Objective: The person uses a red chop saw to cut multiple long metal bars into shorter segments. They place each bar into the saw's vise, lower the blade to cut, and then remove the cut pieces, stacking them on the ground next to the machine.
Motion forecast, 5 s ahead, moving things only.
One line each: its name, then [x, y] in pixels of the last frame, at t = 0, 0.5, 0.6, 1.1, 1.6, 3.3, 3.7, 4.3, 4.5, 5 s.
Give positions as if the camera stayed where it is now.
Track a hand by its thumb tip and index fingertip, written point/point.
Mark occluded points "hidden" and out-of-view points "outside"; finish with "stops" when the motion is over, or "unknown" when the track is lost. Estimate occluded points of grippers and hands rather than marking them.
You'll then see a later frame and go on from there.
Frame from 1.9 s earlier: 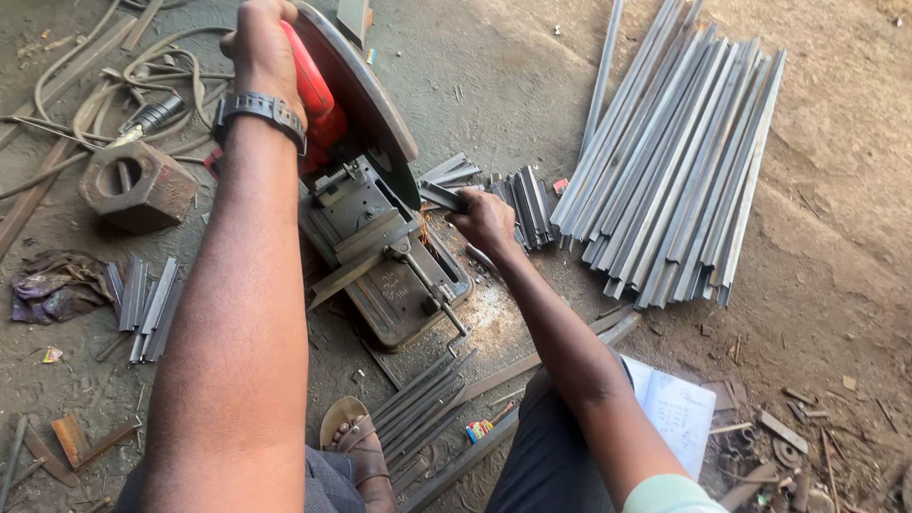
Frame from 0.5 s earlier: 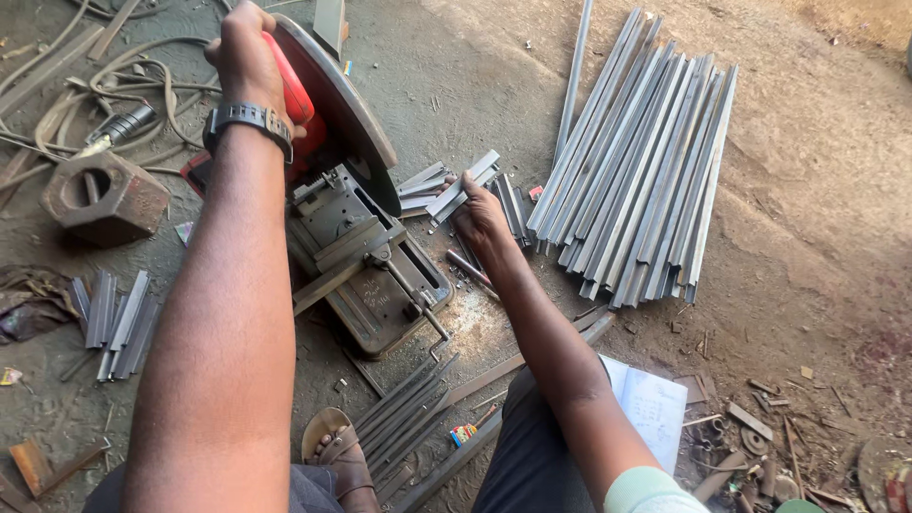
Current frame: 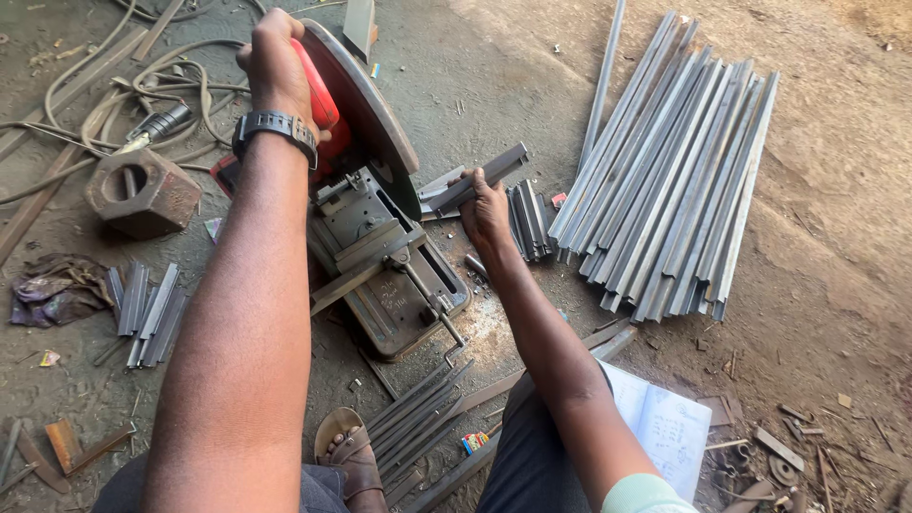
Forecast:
red chop saw: [331, 125] [334, 127] [330, 128] [333, 125] [324, 134] hidden [333, 148] [349, 159] [355, 165] [353, 167]
short steel angle piece: [479, 178] [460, 173] [477, 178] [484, 205] [481, 264] [443, 250] [438, 247] [448, 254] stops
left hand: [298, 26]/[270, 37] [299, 31]/[278, 38] [294, 30]/[280, 41] [260, 25]/[254, 41] [481, 269]/[486, 272] [453, 266]/[448, 264] [448, 266]/[442, 264] [454, 273]/[452, 271] stops
right hand: [480, 170]/[475, 171] [448, 174]/[446, 174] [481, 170]/[468, 172] [497, 197]/[482, 198] [497, 252]/[483, 256] unknown

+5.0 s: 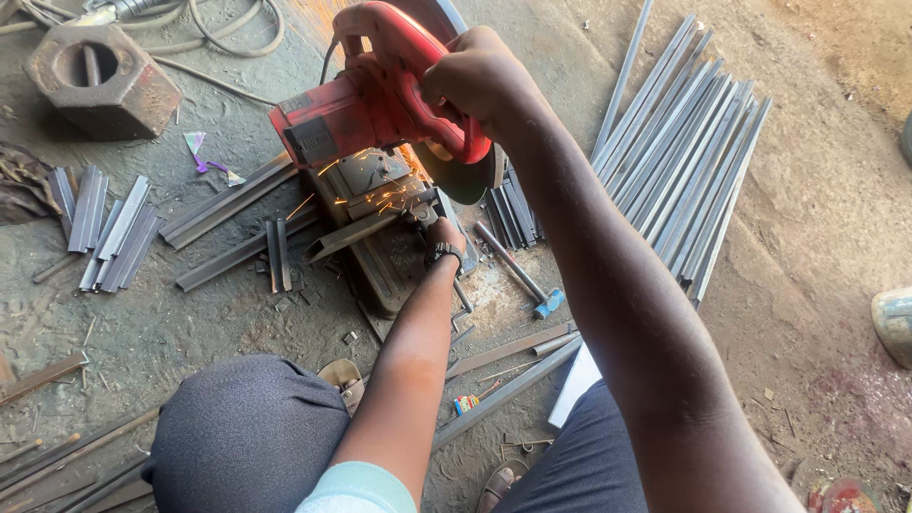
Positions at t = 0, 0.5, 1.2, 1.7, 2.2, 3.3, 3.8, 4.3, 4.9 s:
red chop saw: [393, 100] [394, 101] [393, 109] [393, 112] hidden [364, 73] [364, 73] [419, 80] [415, 86]
short steel angle piece: [450, 215] [452, 216] [449, 213] [448, 214] [447, 205] [491, 261] [482, 267] [494, 252] [487, 224]
left hand: [454, 233]/[452, 232] [454, 232]/[452, 231] [456, 234]/[451, 232] [456, 235]/[448, 231] [469, 230]/[451, 226] [424, 261]/[413, 263] [408, 185]/[377, 175] outside outside

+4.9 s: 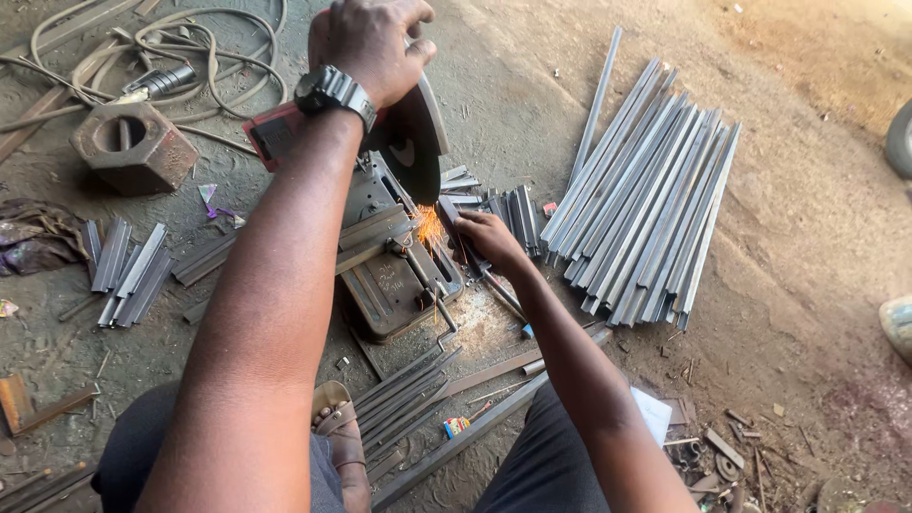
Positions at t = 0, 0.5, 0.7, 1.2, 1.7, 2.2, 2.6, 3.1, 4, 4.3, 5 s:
red chop saw: [378, 121] [373, 123] [344, 108] [345, 114] [345, 114] [345, 114] [348, 120] [348, 123] [361, 130] [359, 130] [371, 146]
short steel angle piece: [459, 235] [456, 259] [458, 273] [456, 276] [451, 267] [442, 247] [444, 249] [449, 251] [444, 245] stops
left hand: [429, 41]/[425, 14] [434, 52]/[425, 10] [431, 86]/[405, 25] [443, 268]/[448, 277] [449, 263]/[447, 268] [440, 243]/[442, 240] [439, 247]/[440, 249] [445, 251]/[445, 257] [461, 254]/[445, 256] stops
right hand: [459, 220]/[451, 214] [457, 248]/[451, 232] [458, 269]/[457, 247] [462, 282]/[445, 284] [475, 280]/[468, 274] [518, 180]/[515, 154] [338, 84]/[345, 66] [354, 101]/[363, 93] [366, 98]/[372, 97] [368, 100]/[373, 100] [396, 141]/[392, 135]

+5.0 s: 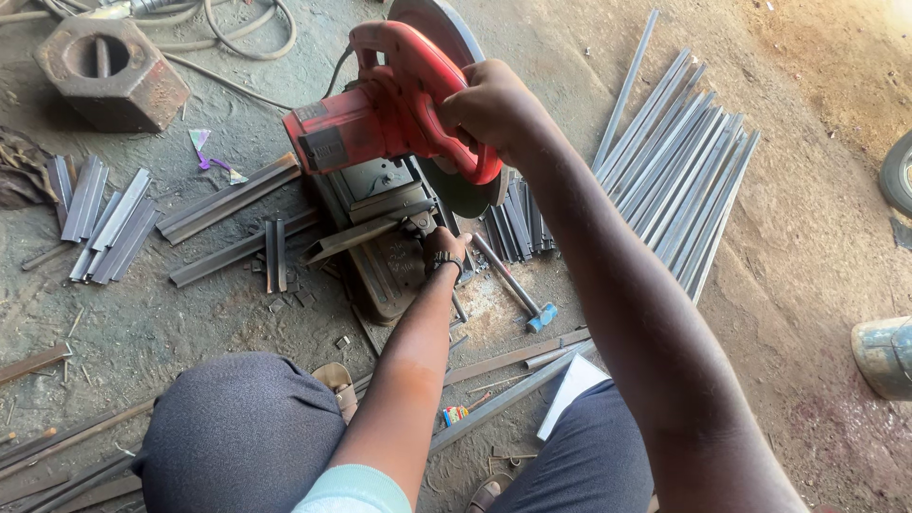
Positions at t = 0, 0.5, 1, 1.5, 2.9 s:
right hand: [450, 118]/[442, 108] [451, 126]/[440, 110] [450, 128]/[437, 111] [452, 129]/[439, 112] [434, 42]/[444, 56]

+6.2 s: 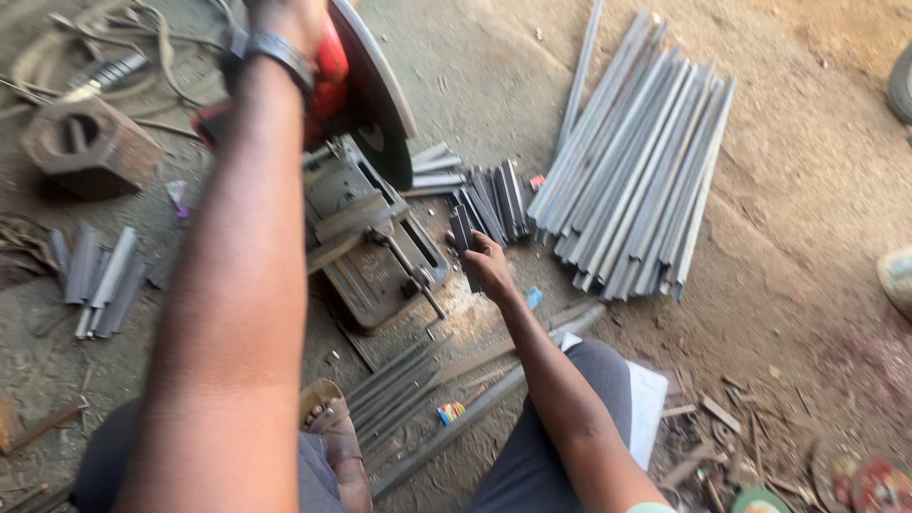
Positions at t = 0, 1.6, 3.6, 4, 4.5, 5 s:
red chop saw: [328, 88] [303, 78] [341, 81] [346, 95] [360, 93] [341, 96]
short steel angle piece: [466, 245] [422, 325] hidden hidden hidden hidden
short steel angle piece: hidden hidden [506, 178] [506, 209] [469, 186] [457, 163]
right hand: [464, 255]/[458, 232] [397, 313]/[382, 287] [505, 202]/[507, 194] [494, 212]/[498, 192] [480, 197]/[473, 181] [452, 166]/[464, 171]

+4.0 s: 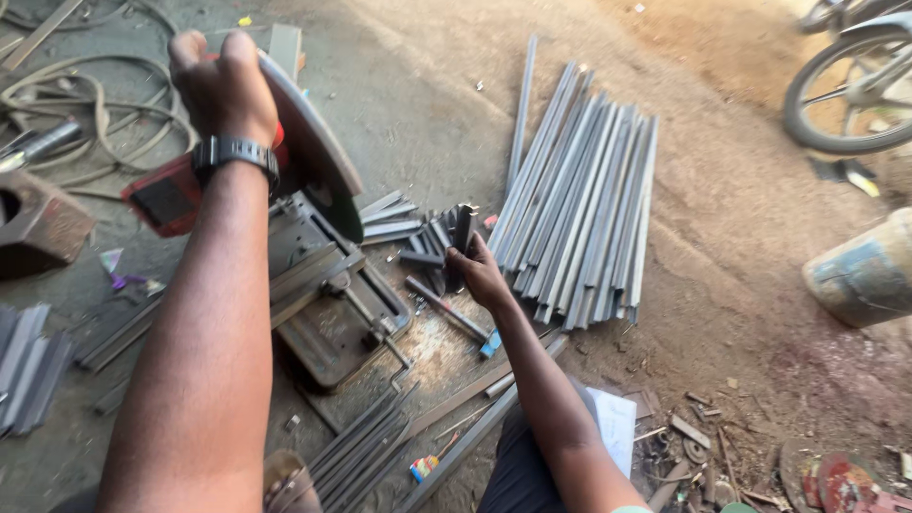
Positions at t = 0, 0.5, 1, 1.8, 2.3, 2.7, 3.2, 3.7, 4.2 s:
red chop saw: [285, 154] [298, 151] [279, 156] [258, 159] [258, 164] [255, 159] [255, 159] [246, 165] [266, 166]
short steel angle piece: [460, 245] [423, 227] [408, 206] [404, 216] [424, 266] [419, 264] [407, 274] [390, 263] [392, 269]
left hand: [227, 39]/[189, 29] [250, 32]/[170, 19] [258, 46]/[193, 26] [256, 40]/[194, 30] [252, 37]/[187, 35] [364, 247]/[332, 236] [411, 277]/[406, 282] [398, 273]/[392, 271] [401, 280]/[399, 279]
right hand: [448, 249]/[451, 230] [434, 236]/[426, 221] [403, 209]/[416, 213] [408, 215]/[415, 218] [432, 248]/[421, 250] [428, 262]/[418, 250] [444, 279]/[439, 262] [273, 127]/[289, 115] [269, 145]/[283, 140]

